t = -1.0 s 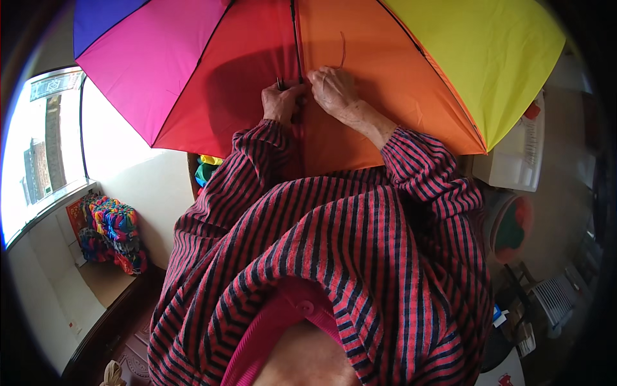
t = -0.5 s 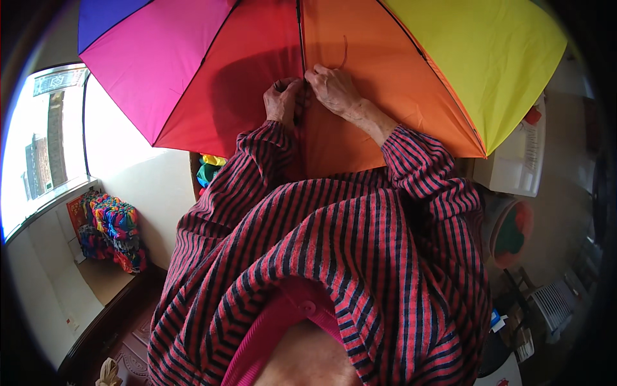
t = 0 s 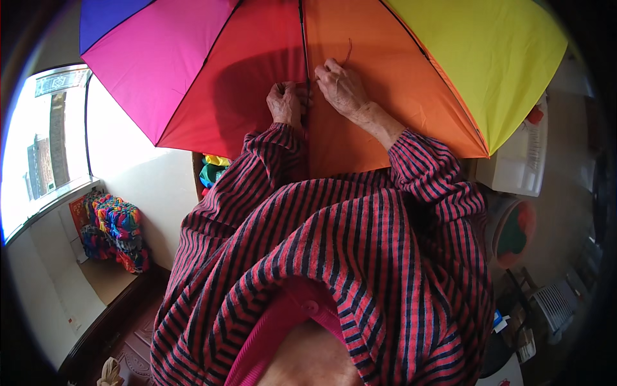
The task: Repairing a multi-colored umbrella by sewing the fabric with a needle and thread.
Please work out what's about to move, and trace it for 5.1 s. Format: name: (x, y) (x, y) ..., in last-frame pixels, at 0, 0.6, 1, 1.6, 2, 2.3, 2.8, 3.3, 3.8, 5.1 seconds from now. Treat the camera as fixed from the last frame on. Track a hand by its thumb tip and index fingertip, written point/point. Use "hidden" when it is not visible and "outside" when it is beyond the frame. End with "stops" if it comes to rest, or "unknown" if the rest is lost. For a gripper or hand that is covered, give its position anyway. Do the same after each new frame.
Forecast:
sewing needle with red thread: (313, 80) (308, 81) (329, 44) (309, 84) (304, 79) (304, 85) (304, 79) (315, 70) (292, 82) (315, 83)
left hand: (291, 81)/(297, 86) (300, 83)/(303, 87) (308, 89)/(305, 86) (306, 89)/(303, 85) (299, 84)/(300, 83) (290, 83)/(293, 86) (296, 84)/(299, 85) (297, 86)/(298, 84) (292, 89)/(288, 83) (290, 86)/(293, 88)
right hand: (321, 77)/(323, 76) (317, 80)/(318, 76) (330, 48)/(330, 50) (318, 86)/(318, 85) (310, 80)/(315, 77) (312, 83)/(313, 73) (314, 79)/(315, 76) (322, 72)/(323, 64) (298, 83)/(300, 82) (319, 79)/(320, 77)

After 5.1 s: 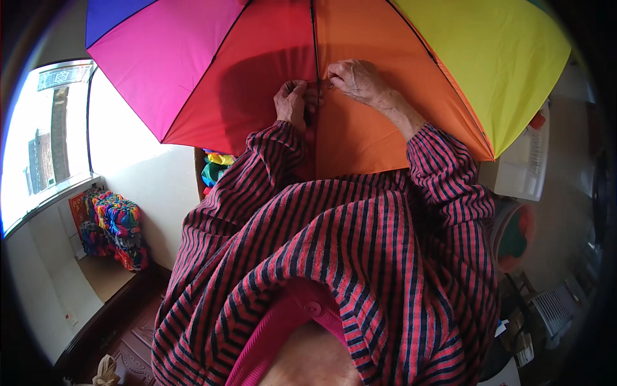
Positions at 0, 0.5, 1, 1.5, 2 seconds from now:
sewing needle with red thread: (328, 81) (327, 78) (325, 76) (325, 79) (345, 81)
right hand: (332, 78)/(333, 75) (334, 78)/(335, 77) (333, 79)/(335, 75) (333, 80)/(333, 76) (352, 81)/(357, 78)

